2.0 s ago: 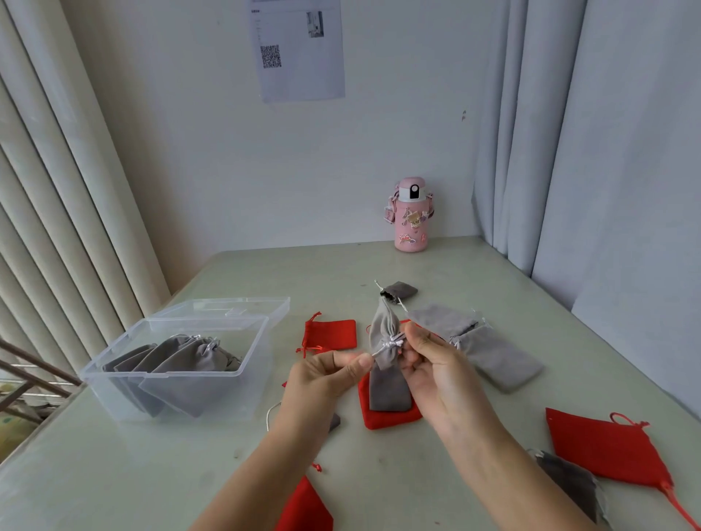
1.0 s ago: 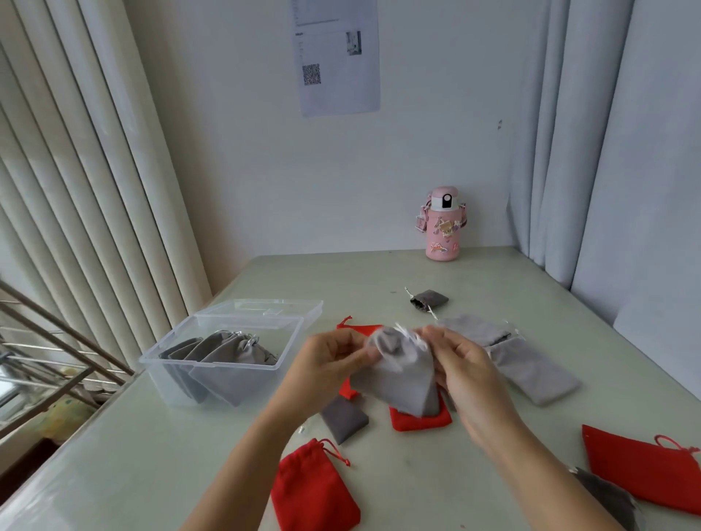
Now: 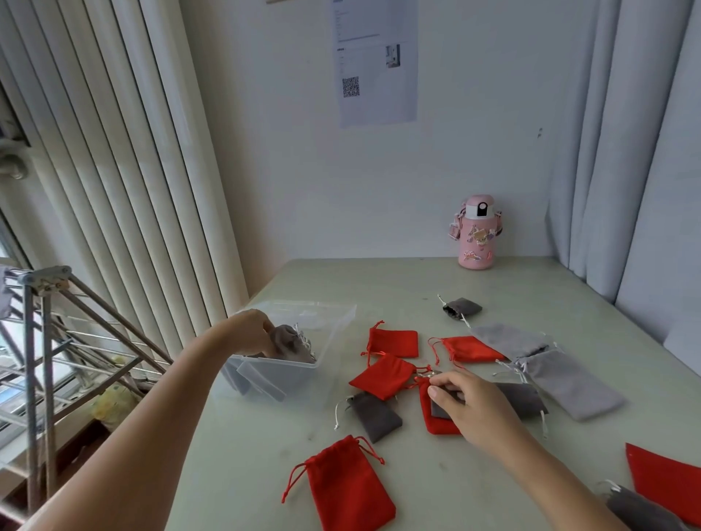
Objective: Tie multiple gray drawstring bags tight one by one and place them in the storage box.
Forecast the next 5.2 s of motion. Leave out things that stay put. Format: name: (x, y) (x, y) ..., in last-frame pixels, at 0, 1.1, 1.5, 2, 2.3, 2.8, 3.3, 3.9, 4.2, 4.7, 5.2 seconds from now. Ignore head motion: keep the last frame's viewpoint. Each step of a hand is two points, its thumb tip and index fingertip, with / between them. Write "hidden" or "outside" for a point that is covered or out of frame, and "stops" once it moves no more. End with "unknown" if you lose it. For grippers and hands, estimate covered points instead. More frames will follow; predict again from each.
light gray drawstring bag: (287, 346) (292, 352) (302, 354) (298, 361) (291, 364) stops
light gray drawstring bag: (574, 383) (574, 383) (574, 383) (574, 383) (574, 383) (552, 371) (504, 338) (451, 362) (446, 366) (446, 373) (448, 385)
dark gray drawstring bag: (517, 401) (517, 401) (517, 401) (517, 401) (517, 401) (517, 401) (475, 397) (449, 407) stops
left hand: (273, 356)/(274, 344) (279, 342)/(279, 343) (295, 355)/(326, 351) (295, 374)/(320, 355) (337, 313)/(332, 297) (457, 412)/(461, 395) (467, 370)/(471, 393) (422, 334)/(437, 329) (420, 332)/(435, 329) (393, 332)/(393, 341) (395, 326)/(412, 334)
right hand: (429, 386)/(426, 380) (428, 387)/(425, 377) (429, 387)/(425, 378) (430, 387)/(424, 377) (506, 362)/(506, 353) (555, 374)/(580, 373) (471, 338)/(505, 311) (436, 356)/(437, 337) (480, 330)/(453, 329) (498, 331)/(491, 331) (510, 320)/(499, 329)

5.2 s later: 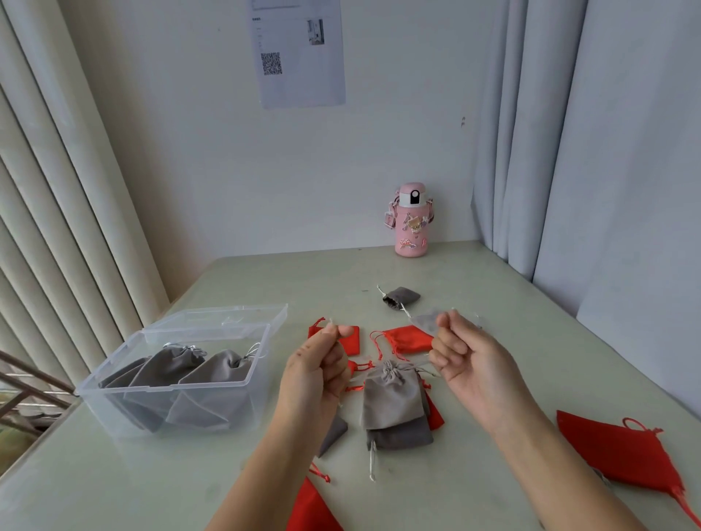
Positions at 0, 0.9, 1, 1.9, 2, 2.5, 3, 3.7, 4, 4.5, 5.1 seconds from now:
light gray drawstring bag: (392, 397) (387, 407) (389, 404) (398, 407) (397, 412) (391, 427) (400, 417) (373, 414) (388, 399) (402, 404) (378, 399)
left hand: (333, 327)/(352, 334) (389, 344)/(391, 381) (387, 343)/(406, 375) (381, 356)/(390, 351) (376, 354)/(382, 353) (375, 351)/(382, 344) (370, 333)/(376, 343) (337, 325)/(339, 332) (368, 349)/(362, 358) (416, 395)/(400, 378) (372, 337)/(385, 364)
right hand: (449, 310)/(440, 321) (380, 357)/(367, 329) (379, 359)/(374, 318) (403, 339)/(401, 360) (400, 340)/(396, 368) (386, 357)/(368, 346) (401, 326)/(378, 339) (421, 329)/(435, 343) (409, 341)/(417, 355) (406, 340)/(399, 361) (394, 372)/(403, 363)

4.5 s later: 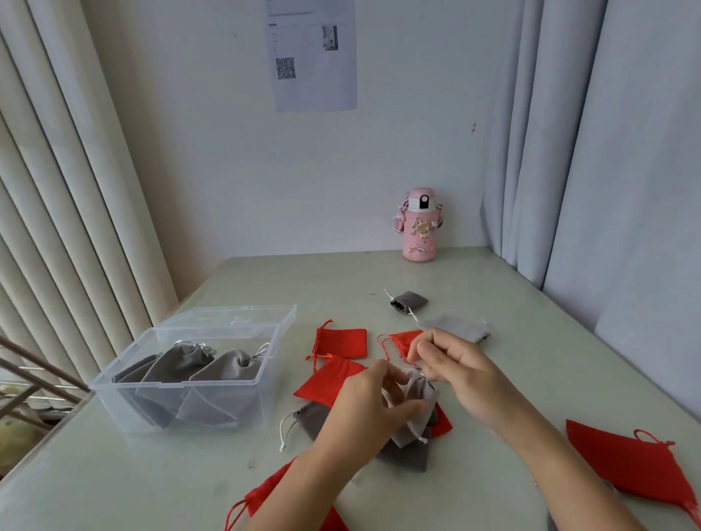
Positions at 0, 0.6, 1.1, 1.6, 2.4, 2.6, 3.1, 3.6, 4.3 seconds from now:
light gray drawstring bag: (414, 407) (389, 400) (387, 411) (383, 418) (395, 418) (393, 420) (393, 425) (393, 421) (390, 406)
left hand: (425, 399)/(408, 382) (382, 340)/(394, 368) (380, 343)/(392, 350) (377, 351)/(391, 362) (406, 366)/(410, 365) (404, 361)/(403, 377) (401, 353)/(400, 382) (396, 354)/(395, 378) (394, 361)/(401, 373)
right hand: (416, 344)/(408, 364) (403, 376)/(412, 367) (400, 355)/(395, 370) (389, 373)/(380, 364) (396, 364)/(386, 351) (390, 360)/(405, 352) (393, 379)/(403, 364) (392, 374)/(405, 364) (394, 380)/(388, 371)

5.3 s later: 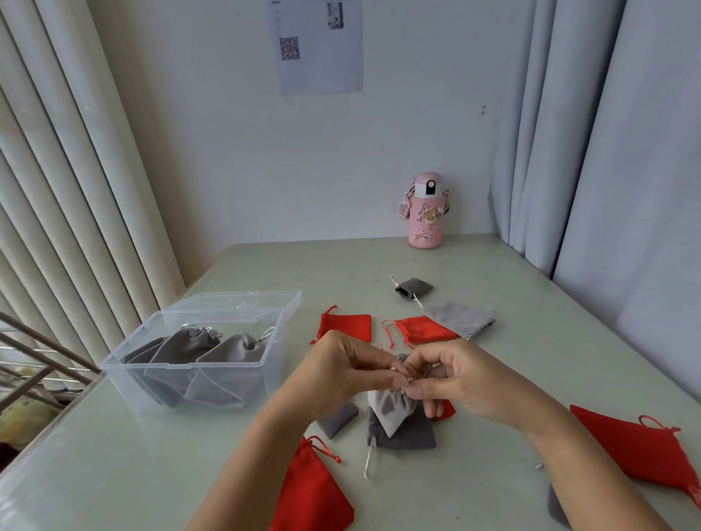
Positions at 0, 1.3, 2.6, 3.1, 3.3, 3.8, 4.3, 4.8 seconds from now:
light gray drawstring bag: (391, 406) (398, 379) (414, 371) (434, 368) (418, 364) (412, 365) (426, 365) (424, 363)
left hand: (406, 382)/(410, 376) (394, 334)/(392, 339) (397, 332)/(392, 329) (419, 350)/(417, 356) (404, 337)/(403, 341) (404, 342)/(396, 326) (404, 358)/(397, 342) (431, 349)/(428, 359)
right hand: (401, 393)/(399, 385) (405, 333)/(386, 339) (417, 321)/(405, 327) (435, 309)/(429, 324) (443, 308)/(421, 317) (436, 307)/(421, 319) (440, 309)/(430, 320) (449, 303)/(445, 307)

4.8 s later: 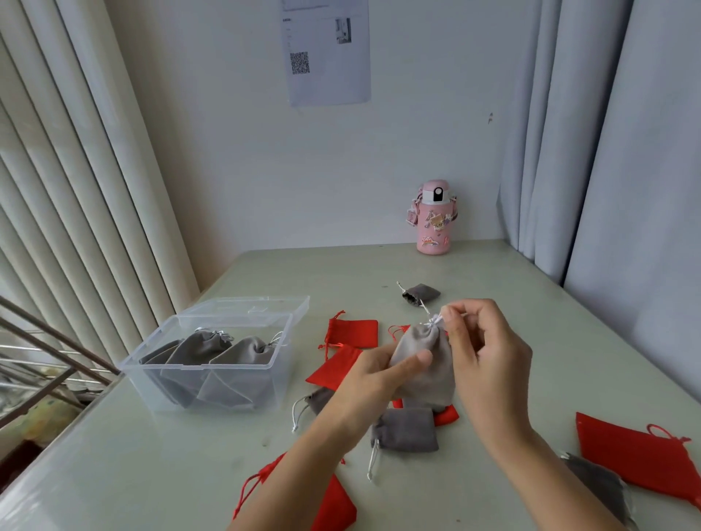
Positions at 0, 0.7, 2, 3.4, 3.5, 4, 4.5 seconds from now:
light gray drawstring bag: (425, 367) (253, 340) (242, 360) (251, 360) stops
light gray drawstring bag: (481, 326) (481, 326) (481, 326) (450, 326) (441, 351) (354, 391) (393, 450)
left hand: (432, 353)/(431, 364) (256, 338)/(243, 342) (223, 349)/(214, 354) (386, 340)/(392, 365) (366, 328)/(396, 367) (356, 323)/(406, 374) (410, 382)/(422, 383)
right hand: (449, 309)/(446, 312) (386, 380)/(389, 355) (389, 384)/(390, 360) (457, 318)/(444, 313) (434, 320)/(426, 321) (444, 363)/(464, 373) (446, 352)/(460, 364)

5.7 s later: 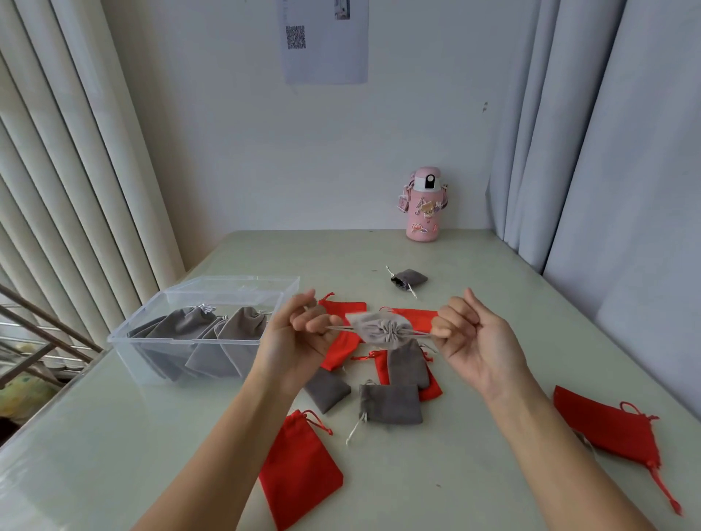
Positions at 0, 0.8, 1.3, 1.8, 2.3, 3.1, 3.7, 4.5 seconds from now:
light gray drawstring bag: (379, 328) (382, 373) (373, 376) (376, 376) (374, 377) (375, 359) (375, 363) (396, 358)
left hand: (326, 297)/(295, 318) (374, 337)/(386, 325) (376, 329)/(380, 332) (382, 328)/(391, 337) (388, 327)/(390, 339) (379, 332)/(368, 333) (380, 320)/(380, 324) (348, 303)/(351, 313)
right hand: (463, 285)/(477, 318) (414, 313)/(398, 326) (384, 326)/(378, 304) (386, 324)/(373, 295) (377, 335)/(373, 292) (399, 327)/(385, 334) (381, 327)/(373, 317) (451, 292)/(463, 307)

